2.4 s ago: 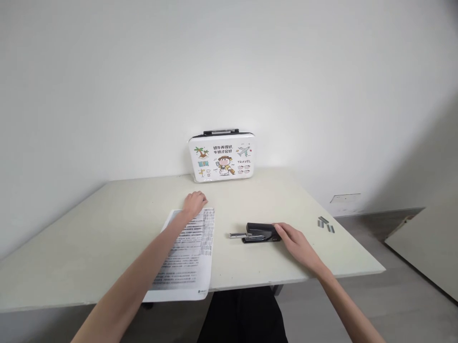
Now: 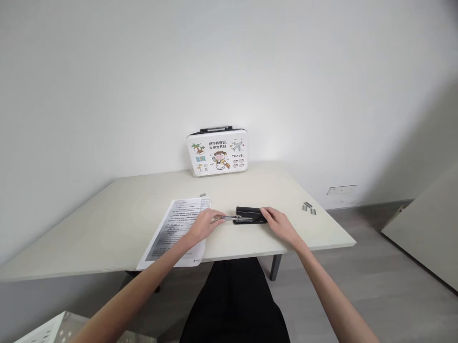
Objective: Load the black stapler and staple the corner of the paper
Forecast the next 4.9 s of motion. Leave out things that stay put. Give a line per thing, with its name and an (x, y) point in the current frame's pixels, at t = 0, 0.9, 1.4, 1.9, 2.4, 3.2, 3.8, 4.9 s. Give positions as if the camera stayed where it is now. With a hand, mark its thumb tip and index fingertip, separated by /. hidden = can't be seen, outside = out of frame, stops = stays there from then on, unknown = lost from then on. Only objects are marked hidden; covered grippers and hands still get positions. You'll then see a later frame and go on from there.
black stapler: (250, 215) (247, 226) stops
printed paper sheets: (177, 232) (177, 232) (177, 233) (180, 238) (199, 242) (206, 238) (205, 234) (203, 235)
left hand: (226, 219)/(227, 218) (238, 232)/(231, 230) (196, 248)/(200, 233) (187, 267)/(199, 249) (209, 275)/(220, 255) (239, 245)/(235, 222) (238, 238)/(236, 218) (239, 241)/(234, 217)
right hand: (262, 210)/(258, 215) (254, 226)/(252, 218) (253, 226)/(251, 219) (252, 227)/(252, 220) (252, 228)/(253, 221) (253, 229)/(254, 222) (254, 230)/(254, 222) (225, 212)/(228, 215)

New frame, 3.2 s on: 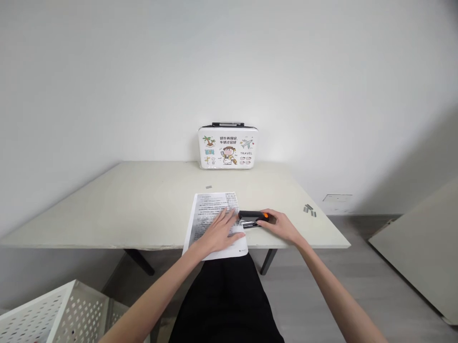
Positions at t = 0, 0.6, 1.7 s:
right hand: (258, 222)/(258, 216) (259, 223)/(259, 216) (233, 203)/(233, 208)

